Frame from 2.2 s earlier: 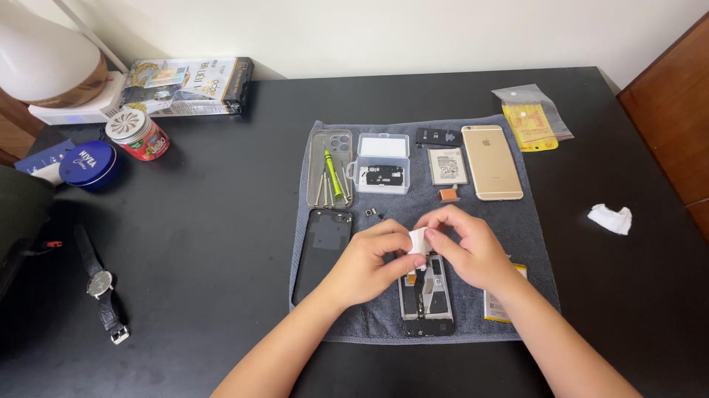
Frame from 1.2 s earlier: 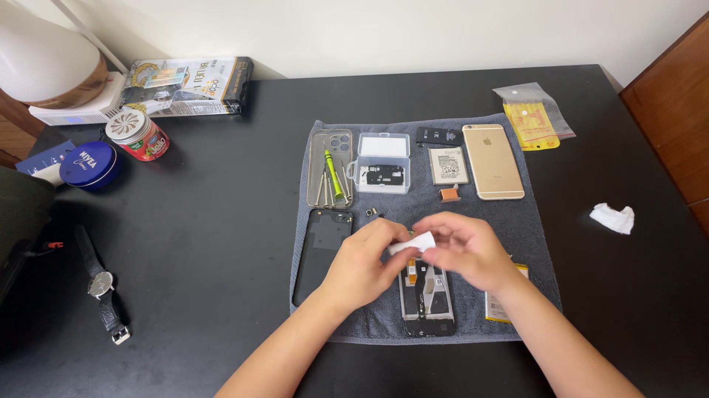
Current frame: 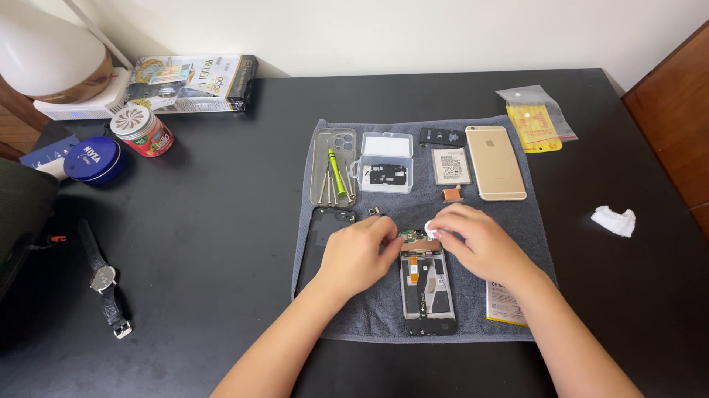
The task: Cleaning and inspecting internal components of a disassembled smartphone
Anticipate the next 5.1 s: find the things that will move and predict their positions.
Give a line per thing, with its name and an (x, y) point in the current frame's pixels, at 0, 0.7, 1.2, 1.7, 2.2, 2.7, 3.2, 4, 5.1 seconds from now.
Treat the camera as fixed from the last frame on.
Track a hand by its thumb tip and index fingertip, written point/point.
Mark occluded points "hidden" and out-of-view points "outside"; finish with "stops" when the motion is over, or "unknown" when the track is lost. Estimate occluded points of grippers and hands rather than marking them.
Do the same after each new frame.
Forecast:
white cleaning wipe: (431, 230) (419, 233) (418, 234) (418, 235) (416, 233) (424, 232) (434, 231) stops
left hand: (398, 242)/(390, 242) (411, 239)/(414, 232) (405, 238)/(407, 224) (402, 235)/(401, 221) (397, 228)/(390, 221) (390, 245)/(406, 247) (392, 250)/(407, 255) (392, 251)/(406, 254) (396, 254)/(400, 252)
right hand: (438, 233)/(431, 233) (428, 237)/(419, 229) (428, 241)/(424, 234) (431, 232)/(427, 217) (436, 228)/(429, 228) (434, 240)/(433, 208) (441, 236)/(430, 227) (436, 237)/(432, 233) (437, 239)/(432, 233)

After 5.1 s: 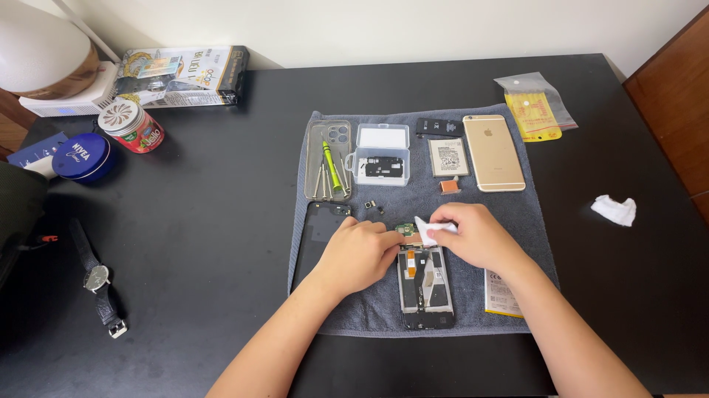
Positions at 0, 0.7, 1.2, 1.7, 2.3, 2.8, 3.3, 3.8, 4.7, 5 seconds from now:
white cleaning wipe: (430, 229) (431, 225) (431, 226) (431, 228) (449, 212) (417, 214) (410, 223) stops
right hand: (436, 232)/(431, 227) (436, 228)/(432, 223) (436, 230)/(432, 225) (435, 231)/(429, 227) (453, 217)/(451, 206) (422, 216)/(415, 210) (416, 226)/(411, 222) stops

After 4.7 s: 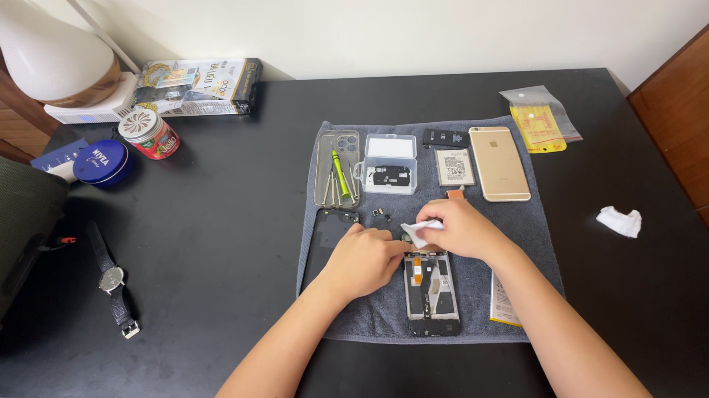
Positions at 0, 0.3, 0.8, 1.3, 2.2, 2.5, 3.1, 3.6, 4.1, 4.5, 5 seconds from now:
left hand: (400, 256)/(408, 252) (399, 256)/(409, 252) (399, 256)/(408, 252) (398, 256)/(408, 252) (400, 257)/(408, 252) (400, 258)/(408, 252) (396, 259)/(407, 252) (397, 260)/(406, 256) (397, 260)/(397, 265) (397, 259)/(397, 265) (398, 259)/(408, 255)
right hand: (424, 233)/(419, 230) (423, 234)/(418, 233) (422, 235)/(418, 232) (423, 234)/(417, 231) (432, 230)/(425, 227) (431, 231)/(424, 230) (413, 232)/(409, 227) (411, 232)/(406, 229) (410, 231)/(404, 229) (410, 234)/(404, 231) (427, 238)/(421, 237)

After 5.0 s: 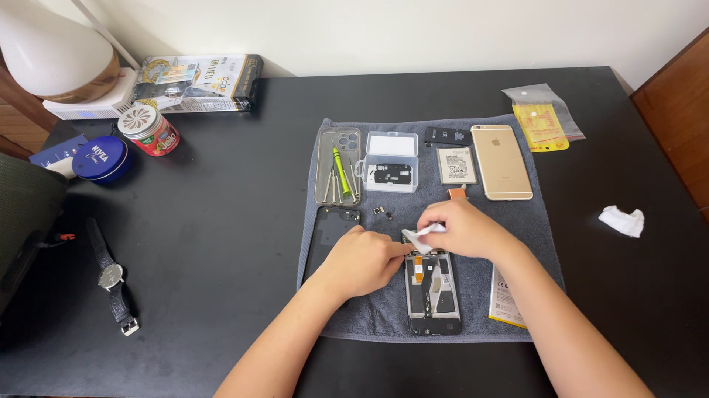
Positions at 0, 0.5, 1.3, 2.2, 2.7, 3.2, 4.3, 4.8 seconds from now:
white cleaning wipe: (420, 235) (418, 237) (441, 244) (434, 243) (425, 241) (419, 237) (418, 230) (417, 229)
left hand: (399, 258)/(409, 254) (399, 258)/(409, 255) (399, 256)/(398, 267) (400, 258)/(405, 258) (399, 257)/(401, 263) (399, 257)/(406, 258) (399, 257)/(404, 260) (399, 258)/(407, 256)
right hand: (428, 237)/(422, 236) (427, 238)/(419, 236) (444, 248)/(442, 248) (439, 246)/(436, 247) (430, 242)/(423, 245) (427, 238)/(418, 238) (422, 234)/(417, 231) (423, 232)/(416, 230)

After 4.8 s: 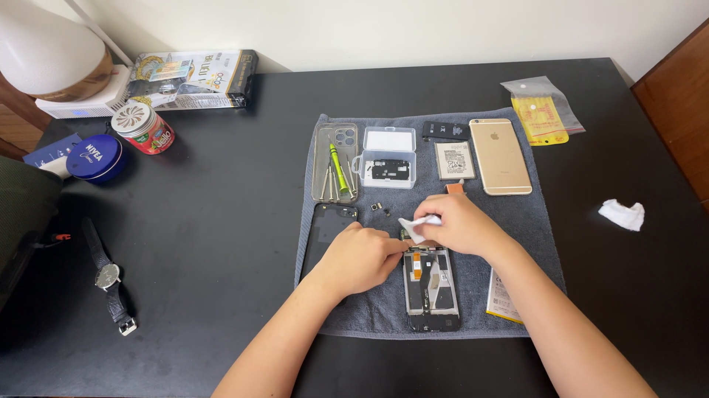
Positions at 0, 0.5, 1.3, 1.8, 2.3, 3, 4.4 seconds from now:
white cleaning wipe: (415, 226) (415, 225) (405, 226) (431, 217) (430, 220) (411, 235) (416, 236)
left hand: (397, 255)/(406, 252) (397, 256)/(406, 252) (398, 253)/(393, 265) stops
right hand: (422, 228)/(414, 226) (422, 228)/(415, 224) (412, 227)/(406, 224) (438, 217)/(429, 215) (436, 218)/(429, 218) (420, 238)/(410, 237) (423, 236)/(415, 236)

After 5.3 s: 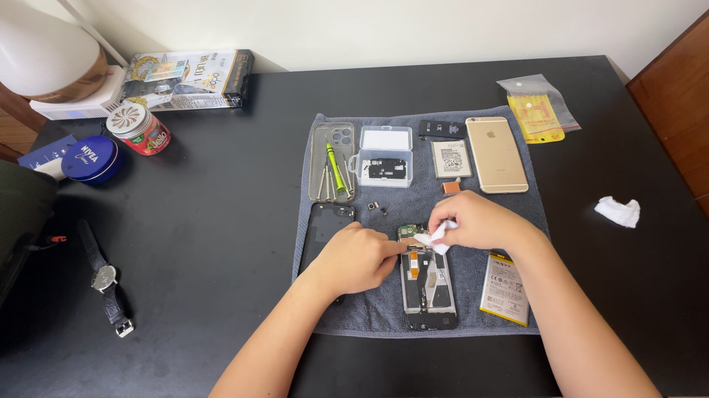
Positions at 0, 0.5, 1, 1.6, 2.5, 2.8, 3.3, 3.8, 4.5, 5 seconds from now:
white cleaning wipe: (436, 235) (432, 232) (421, 232) (409, 230) (411, 229) (411, 229) (414, 232) (432, 234) (438, 236) (432, 237)
right hand: (440, 238)/(438, 240) (436, 234)/(434, 236) (428, 233)/(422, 233) (418, 230)/(410, 230) (421, 228)/(412, 229) (422, 230)/(414, 230) (422, 233)/(414, 233) (436, 236)/(436, 237) (441, 239)/(440, 239) (436, 240)/(434, 242)

